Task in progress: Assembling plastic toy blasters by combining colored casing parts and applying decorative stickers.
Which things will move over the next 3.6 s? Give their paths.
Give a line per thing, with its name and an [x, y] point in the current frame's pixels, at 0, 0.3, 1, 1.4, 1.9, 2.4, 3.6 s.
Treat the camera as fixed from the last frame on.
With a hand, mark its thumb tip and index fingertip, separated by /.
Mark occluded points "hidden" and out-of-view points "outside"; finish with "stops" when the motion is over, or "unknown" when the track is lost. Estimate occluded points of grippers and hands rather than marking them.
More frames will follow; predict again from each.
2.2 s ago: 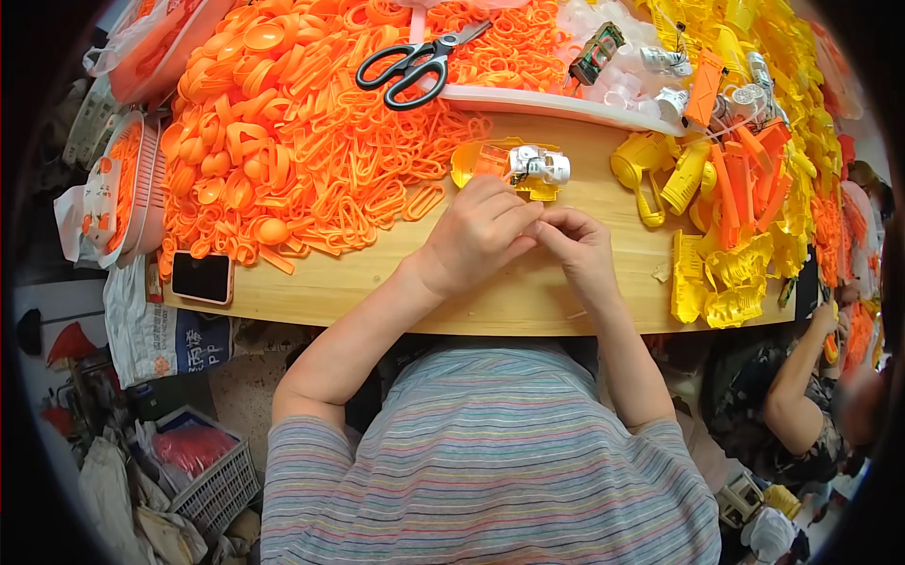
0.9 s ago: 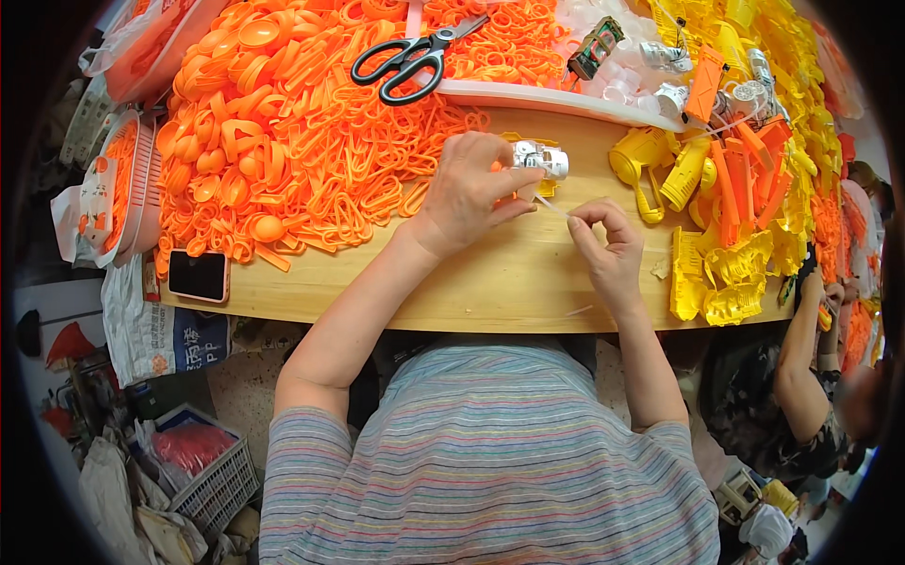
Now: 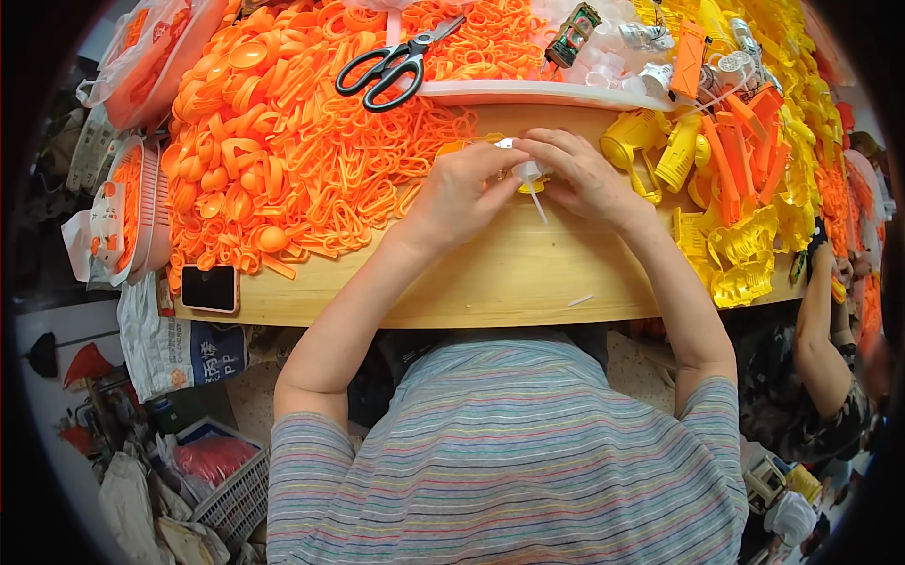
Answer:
left hand: [512, 182]/[523, 157] [524, 182]/[533, 170] [528, 190]/[538, 185] [495, 197]/[502, 164] [503, 205]/[513, 181] [501, 207]/[512, 179] [516, 154]/[504, 85]
right hand: [547, 184]/[520, 144] [543, 179]/[519, 142] [545, 181]/[520, 145] [556, 185]/[523, 147] [562, 193]/[526, 149] [552, 109]/[542, 84] [626, 21]/[615, 2]

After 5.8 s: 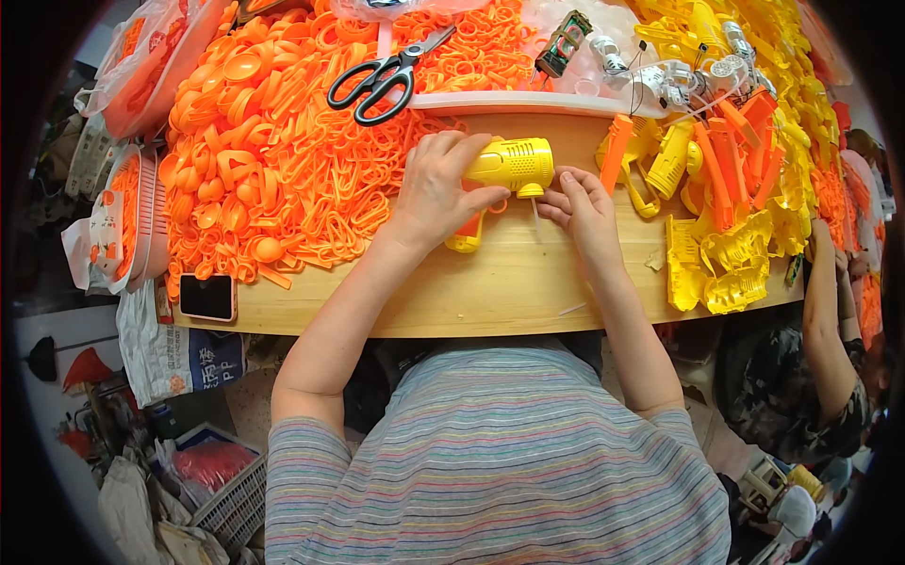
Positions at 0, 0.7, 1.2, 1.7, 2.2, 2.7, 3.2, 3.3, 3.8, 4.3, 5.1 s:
yellow toy blaster body with white motor and tube: [484, 198] [527, 184] [532, 197] [535, 212] [543, 217] [540, 227] [545, 227] [550, 224] [550, 223] [552, 221] [547, 209]
yellow vented casing half: [505, 164] [532, 212] [538, 227] [534, 238] [541, 249] [540, 257] [543, 256] [547, 252] [547, 250] [550, 247] [546, 239]
left hand: [500, 191]/[485, 137] [513, 230]/[514, 182] [521, 243]/[514, 201] [521, 273]/[486, 203] [521, 277]/[479, 216] [511, 280]/[479, 230] [505, 269]/[482, 222] [502, 265]/[485, 221] [499, 262]/[488, 220] [506, 253]/[490, 211] [509, 253]/[492, 212]
right hand: [566, 172]/[555, 170] [535, 211]/[561, 167] [532, 243]/[576, 182] [547, 267]/[589, 189] [556, 283]/[603, 200] [558, 284]/[594, 204] [559, 287]/[605, 213] [560, 289]/[606, 211] [564, 278]/[609, 211] [571, 270]/[611, 203] [562, 264]/[608, 202]

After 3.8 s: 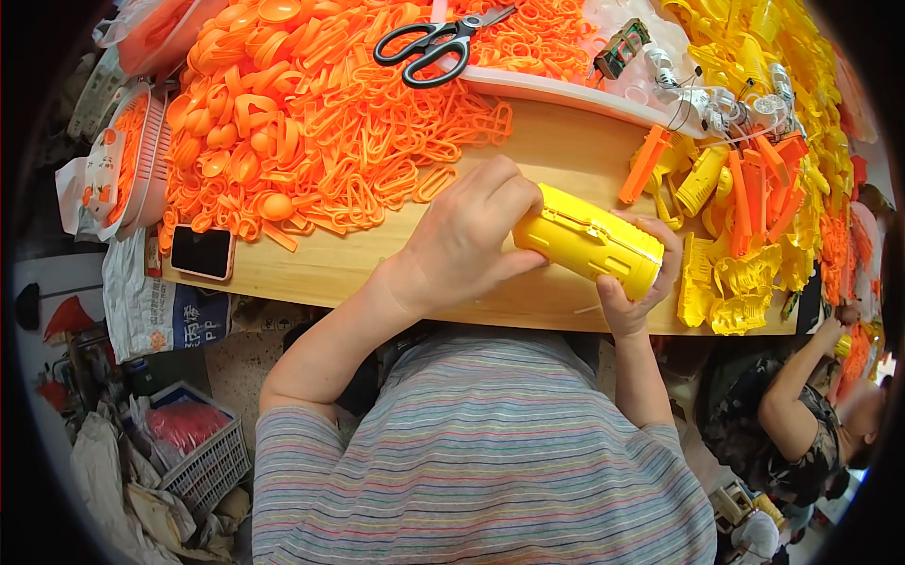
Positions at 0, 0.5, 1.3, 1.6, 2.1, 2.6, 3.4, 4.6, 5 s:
yellow toy blaster body with white motor and tube: [591, 220] [594, 218] [590, 205] [588, 202] [587, 210] [586, 219] [574, 216] [584, 223] [583, 222]
left hand: [530, 252]/[531, 207] [539, 244]/[534, 198] [545, 244]/[538, 200] [543, 240]/[532, 197] [543, 242]/[524, 202] [550, 262]/[527, 217] [505, 172]/[534, 192] [546, 267]/[541, 215] [544, 263]/[541, 213]
right hand: [595, 278]/[644, 218] [605, 270]/[647, 211] [593, 262]/[643, 208] [593, 258]/[642, 204] [592, 266]/[639, 206] [611, 270]/[632, 208] [590, 275]/[627, 212] [577, 275]/[624, 212] [572, 272]/[622, 211]

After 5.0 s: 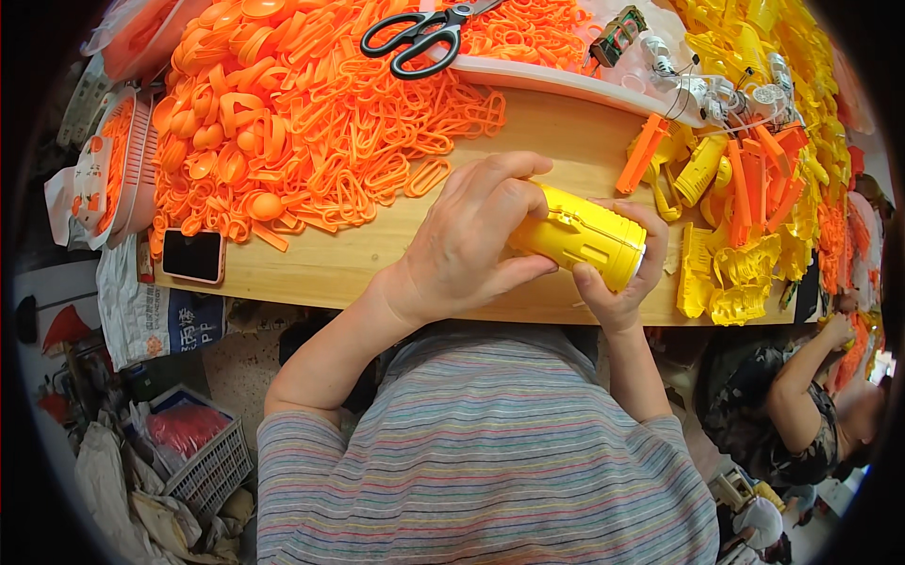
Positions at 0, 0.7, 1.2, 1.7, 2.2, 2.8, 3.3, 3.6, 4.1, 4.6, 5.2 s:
yellow toy blaster body with white motor and tube: [583, 215] [585, 218] [587, 217] [584, 209] [592, 205] [588, 191] [581, 189] [571, 186] [567, 177] [570, 174] [573, 165]
yellow vented casing half: [571, 242] [573, 247] [579, 252] [575, 240] [585, 240] [581, 232] [581, 233] [571, 230] [566, 220] [568, 215] [574, 203]
left hand: [543, 257]/[539, 207] [542, 257]/[546, 204] [551, 257]/[547, 216] [541, 242]/[541, 204] [551, 248]/[557, 212] [550, 247]/[553, 202] [549, 233]/[544, 202] [536, 225]/[533, 201] [536, 216]/[533, 188] [544, 215]/[539, 186] [541, 200]/[552, 171]
right hand: [572, 267]/[622, 203] [578, 266]/[615, 201] [632, 237]/[618, 193] [619, 242]/[608, 185] [628, 224]/[628, 180] [635, 209]/[627, 173] [623, 214]/[629, 177] [606, 214]/[627, 178] [600, 206]/[626, 171] [610, 202]/[624, 167] [607, 183]/[632, 158]

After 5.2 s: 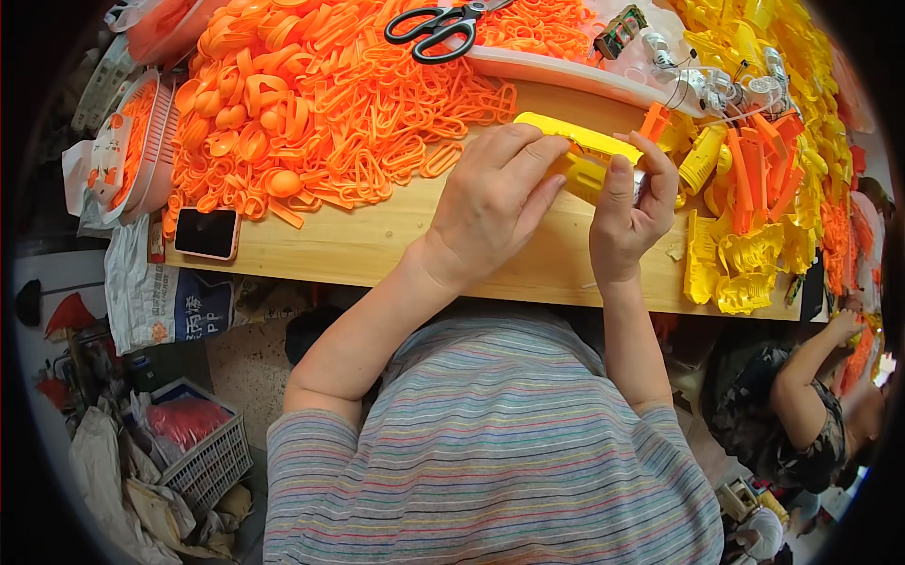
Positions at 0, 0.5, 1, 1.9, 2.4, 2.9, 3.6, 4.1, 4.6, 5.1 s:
yellow toy blaster body with white motor and tube: [580, 141] [587, 155] [585, 165] [582, 161] [590, 164] [571, 155] [554, 163] [564, 172] [569, 179] [568, 181]
yellow vented casing half: [581, 177] [580, 191] [577, 203] [584, 204] [587, 199] [569, 180] [549, 191] [556, 202] [559, 208] [562, 212]
left hand: [551, 174]/[560, 145] [547, 173]/[550, 160] [541, 194]/[545, 177] [556, 193]/[553, 180] [557, 187]/[549, 175] [404, 281]/[411, 278] [555, 206]/[521, 142] [560, 227]/[529, 148] [534, 226]/[514, 167] [529, 224]/[539, 176]
right hand: [611, 158]/[634, 137] [609, 177]/[635, 148] [601, 190]/[632, 154] [618, 200]/[637, 158] [626, 188]/[643, 153] [653, 162]/[621, 147] [627, 170]/[599, 154] [621, 196]/[598, 167] [613, 212]/[615, 178] [601, 208]/[605, 173]

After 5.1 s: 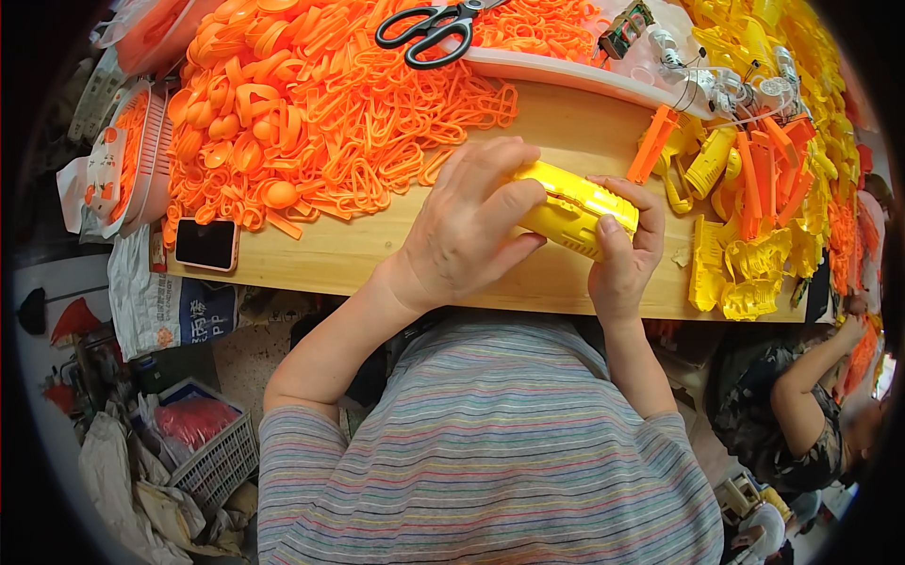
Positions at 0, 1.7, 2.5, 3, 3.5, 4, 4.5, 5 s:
yellow toy blaster body with white motor and tube: [571, 192] [566, 201] [553, 199] [561, 202] [542, 196] [562, 169] [531, 232] [512, 240]
yellow vented casing half: [564, 225] [555, 229] [545, 225] [559, 236] [533, 226] [566, 189] [563, 239] [542, 229]
left hand: [530, 236]/[540, 191] [517, 232]/[515, 188] [526, 242]/[537, 172] [540, 221]/[537, 186] [445, 121]/[502, 161] [492, 134]/[529, 135] [436, 130]/[506, 159] [388, 115]/[493, 171]
right hand: [605, 220]/[610, 183] [543, 246]/[589, 190] [555, 255]/[599, 196] [548, 259]/[591, 196] [530, 255]/[584, 199] [620, 190]/[613, 170] [590, 223]/[519, 230] [574, 207]/[485, 243]

